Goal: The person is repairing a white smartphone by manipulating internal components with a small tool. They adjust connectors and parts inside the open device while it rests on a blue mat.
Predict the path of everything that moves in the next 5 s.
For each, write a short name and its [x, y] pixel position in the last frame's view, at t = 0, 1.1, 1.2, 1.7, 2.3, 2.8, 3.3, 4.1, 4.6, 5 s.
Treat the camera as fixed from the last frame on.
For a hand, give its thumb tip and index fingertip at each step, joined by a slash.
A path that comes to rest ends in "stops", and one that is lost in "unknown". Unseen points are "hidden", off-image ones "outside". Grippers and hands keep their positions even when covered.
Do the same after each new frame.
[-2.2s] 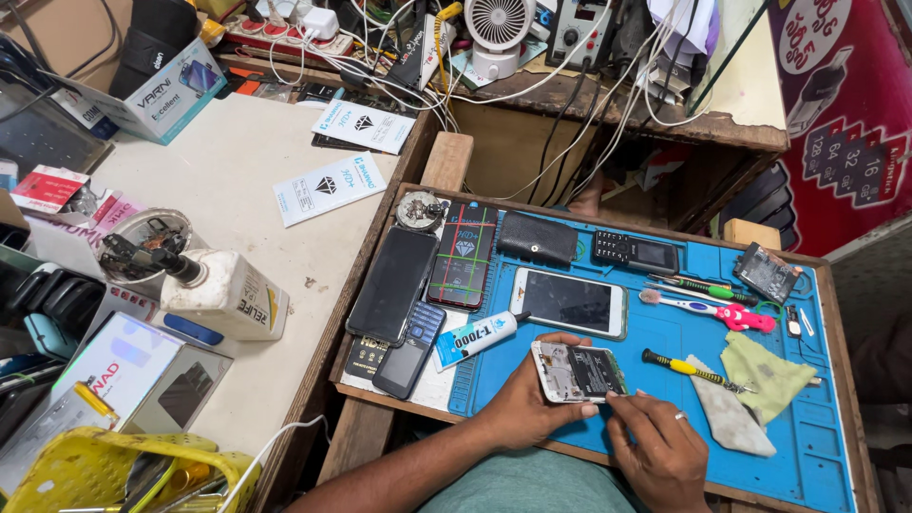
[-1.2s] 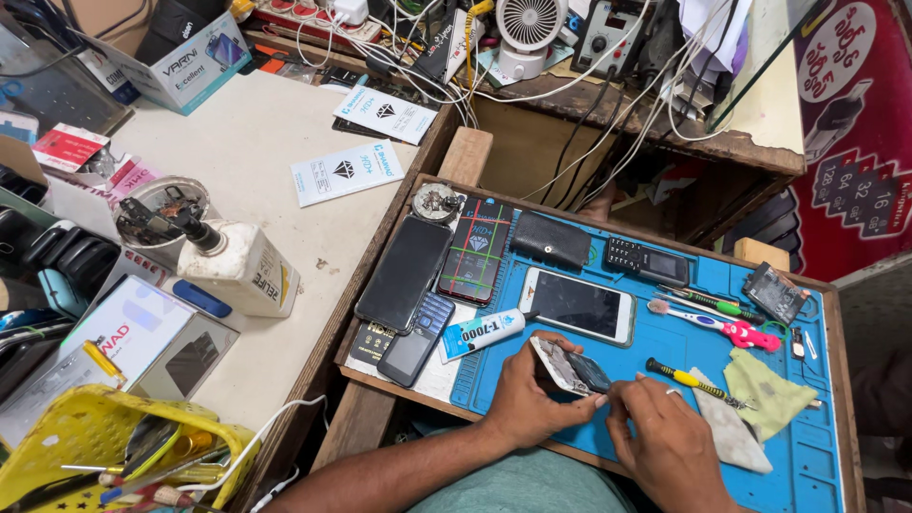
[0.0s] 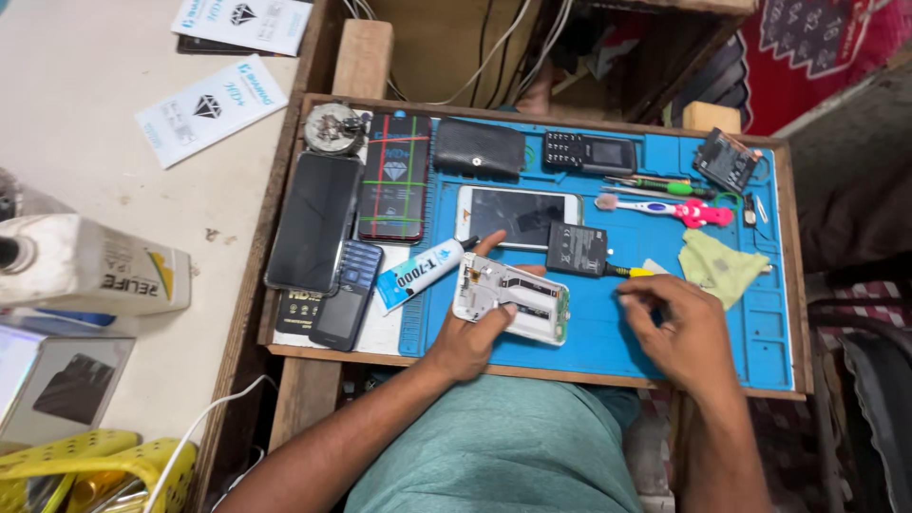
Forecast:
opened white smartphone: [510, 301] [510, 310] [512, 310] [515, 308] [500, 323] [497, 324] [496, 323] [490, 313] [503, 316] [499, 316]
flat black phone battery: [576, 249] [617, 246] [618, 248] [639, 259] [641, 280] [614, 286] [568, 321] [558, 334] [565, 315] [565, 315]
left hand: [509, 313]/[500, 234] [501, 279]/[527, 270] [503, 281]/[528, 271] [506, 277]/[534, 272] [440, 264]/[541, 304] [440, 265]/[533, 313] [436, 264]/[531, 314] [431, 245]/[525, 292] [462, 253]/[538, 285] [467, 256]/[526, 282]
right hand: [625, 301]/[624, 288] [624, 259]/[631, 222] [623, 255]/[634, 226] [638, 259]/[658, 236] [639, 272]/[668, 273] [614, 275]/[625, 257] [561, 311]/[557, 286] [554, 314]/[560, 308] [515, 326]/[512, 301] [509, 313]/[512, 299]

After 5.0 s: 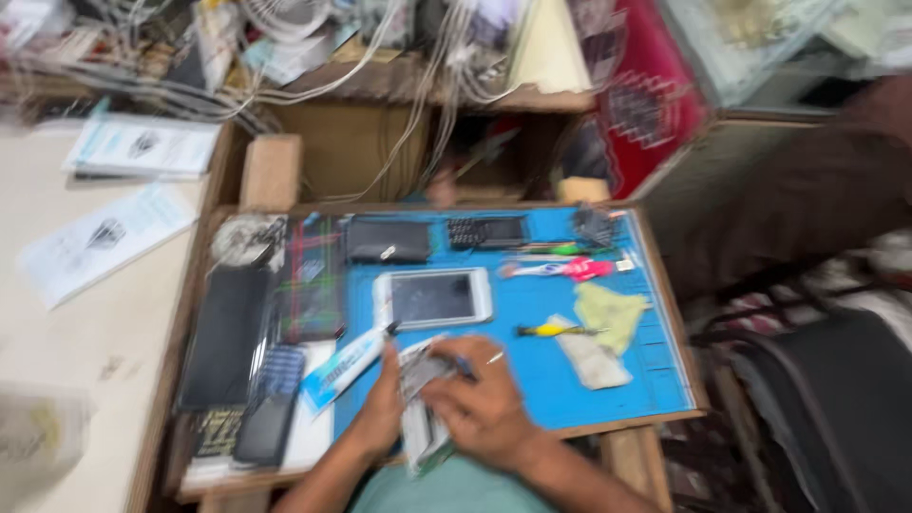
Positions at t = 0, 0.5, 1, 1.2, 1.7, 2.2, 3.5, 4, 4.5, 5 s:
opened white smartphone: [423, 403] [398, 382] [411, 410] [415, 411] [428, 411] [413, 403] [405, 394] [412, 405] [449, 384] [458, 368]
left hand: [383, 350]/[444, 364] [360, 348]/[422, 358] [361, 343]/[441, 373] [363, 343]/[442, 372] [379, 371]/[446, 361] [349, 352]/[436, 336] [332, 345]/[438, 330] [354, 345]/[445, 342] [412, 351]/[433, 343] [410, 347]/[433, 347]
right hand: [428, 402]/[428, 388] [421, 427]/[429, 424] [446, 450]/[441, 446] [448, 447]/[443, 440] [461, 427]/[463, 420] [458, 442]/[459, 438] [455, 469]/[455, 467] [457, 431]/[460, 429] [488, 366]/[485, 351] [500, 362]/[488, 351]

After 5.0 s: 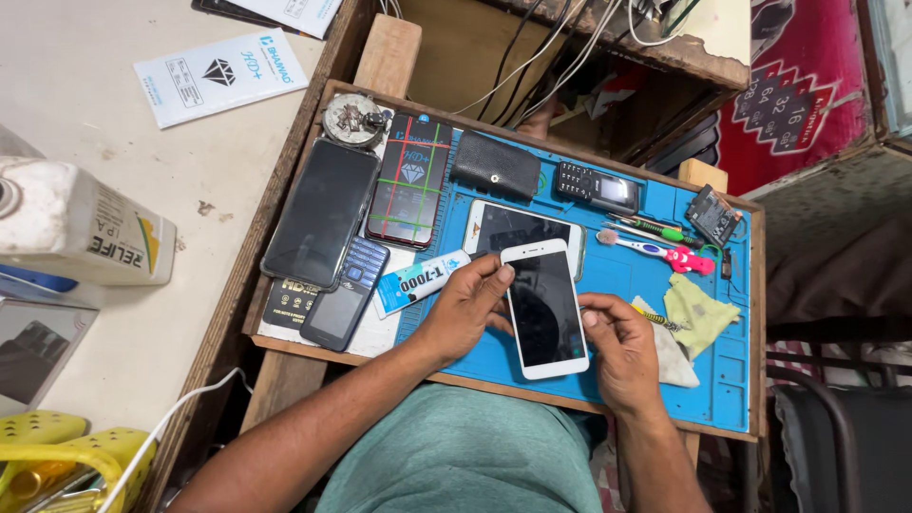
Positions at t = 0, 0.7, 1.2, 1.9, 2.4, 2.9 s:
opened white smartphone: [544, 308] [545, 307] [540, 302] [478, 282] [481, 282] [486, 288]
flat black phone battery: [559, 340] [559, 340] [559, 340] [559, 340] [557, 347] [625, 307]
left hand: [510, 271]/[527, 279] [510, 278]/[533, 282] [503, 278]/[525, 274] [467, 264]/[497, 228] [512, 307]/[500, 227] [507, 289]/[516, 243]
right hand: [587, 315]/[575, 302] [579, 313]/[569, 300] [576, 317]/[573, 300] [607, 312]/[611, 293] [552, 375]/[551, 317] [641, 298]/[632, 282]

